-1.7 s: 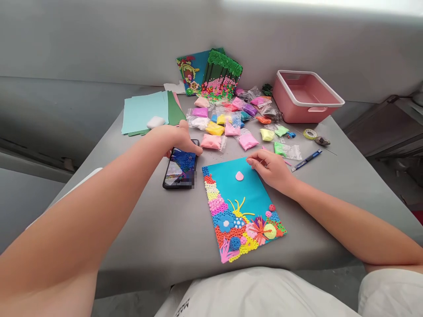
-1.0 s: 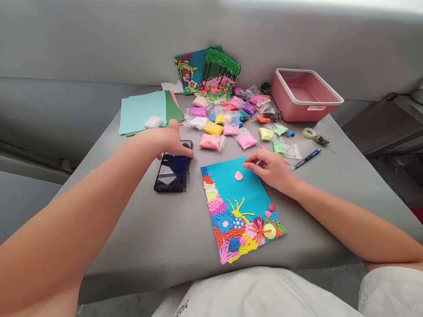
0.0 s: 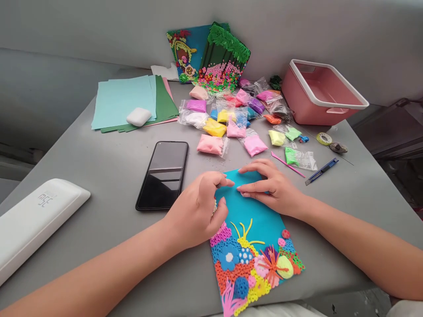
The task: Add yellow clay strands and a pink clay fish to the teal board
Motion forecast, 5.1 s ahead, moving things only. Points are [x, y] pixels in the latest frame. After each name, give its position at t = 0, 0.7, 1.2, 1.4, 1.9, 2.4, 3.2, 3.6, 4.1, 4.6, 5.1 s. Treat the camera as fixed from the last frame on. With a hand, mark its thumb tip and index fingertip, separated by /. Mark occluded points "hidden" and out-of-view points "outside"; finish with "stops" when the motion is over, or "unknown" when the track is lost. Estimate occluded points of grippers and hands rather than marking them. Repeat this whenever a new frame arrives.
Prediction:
tiny dark clay eye: hidden [244, 191] [246, 190] [246, 190] [246, 190] hidden hidden hidden hidden hidden [256, 201]
left hand: [221, 198]/[228, 186] [226, 198]/[232, 187] [230, 198]/[233, 188] [230, 196]/[233, 188] [229, 196]/[233, 187] [231, 199]/[238, 191] [251, 195]/[243, 188] [251, 195]/[247, 187] [254, 201]/[248, 191] [253, 200]/[247, 207] [236, 185]/[270, 211]
right hand: [245, 193]/[237, 192] [247, 191]/[242, 191] [248, 187]/[245, 188] [246, 192]/[243, 191] [251, 182]/[248, 184] [254, 173]/[251, 174] [256, 189]/[255, 193] [258, 194]/[253, 195] [266, 187]/[260, 195] [262, 189]/[259, 190] [265, 201]/[251, 200]

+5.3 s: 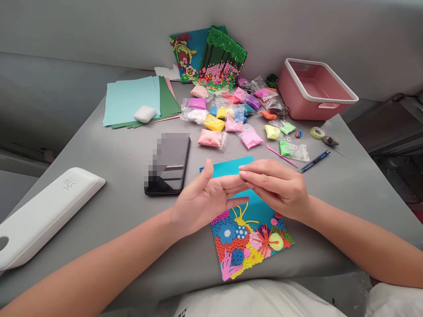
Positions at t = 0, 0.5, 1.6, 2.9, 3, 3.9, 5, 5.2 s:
left hand: [222, 157]/[263, 190] [224, 162]/[270, 199] [246, 184]/[241, 172] [241, 175]/[237, 177] [240, 174]/[237, 169] [217, 150]/[217, 175] [217, 155]/[224, 171] [214, 152]/[218, 167]
right hand: [254, 184]/[237, 181] [251, 191]/[235, 182] [246, 191]/[238, 179] [258, 176]/[257, 180] [259, 173]/[256, 177] [254, 171]/[255, 175] [256, 174]/[253, 176] [253, 174]/[252, 170]

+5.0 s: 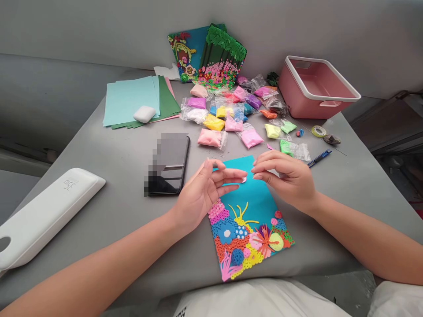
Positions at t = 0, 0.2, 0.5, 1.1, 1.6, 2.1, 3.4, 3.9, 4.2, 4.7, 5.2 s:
left hand: [216, 155]/[223, 171] [213, 152]/[217, 167] [214, 154]/[216, 167] [215, 159]/[215, 169] [212, 158]/[210, 165] [214, 159]/[210, 165] [213, 158]/[211, 165] [218, 168]/[213, 166] [224, 183]/[222, 172] [225, 188]/[225, 176] [228, 189]/[229, 175]
right hand: [255, 174]/[252, 176] [253, 174]/[251, 169] [251, 169]/[247, 164] [251, 169]/[244, 169] [247, 169]/[252, 173] [249, 170]/[250, 173] [256, 174]/[243, 174] [251, 182]/[240, 179] [250, 183]/[240, 179] [248, 186]/[240, 179] [249, 187]/[240, 180]

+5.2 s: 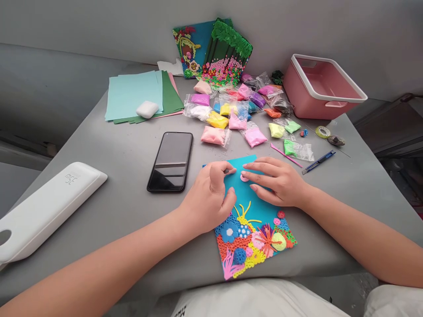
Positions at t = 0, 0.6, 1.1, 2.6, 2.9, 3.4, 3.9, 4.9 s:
left hand: [231, 187]/[233, 173] [248, 186]/[246, 175] [250, 181]/[238, 173] [253, 182]/[249, 178] [251, 180]/[248, 175] [255, 185]/[246, 177] [249, 176]/[243, 177] [239, 167]/[238, 165]
right hand: [253, 186]/[243, 179] [249, 192]/[244, 181] [258, 183]/[247, 181] [258, 181]/[257, 181] [257, 185]/[250, 185] [252, 191]/[247, 189] [267, 173]/[258, 176] [261, 169]/[259, 172]

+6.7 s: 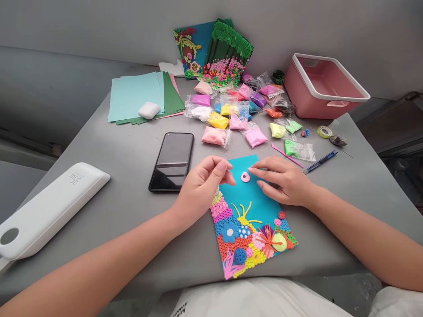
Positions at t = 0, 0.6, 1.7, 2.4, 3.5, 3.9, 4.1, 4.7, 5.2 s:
thin pink sculpting tool: [288, 157] [288, 157] [288, 157] [283, 157] [265, 163] stops
left hand: [229, 163]/[231, 173] [233, 174]/[235, 175] [236, 178]/[237, 181] [244, 194]/[234, 181] [239, 194]/[238, 182] stops
right hand: [258, 183]/[248, 176] [257, 188]/[246, 178] [263, 178]/[254, 173] [297, 163]/[293, 163] [253, 175]/[252, 176] stops

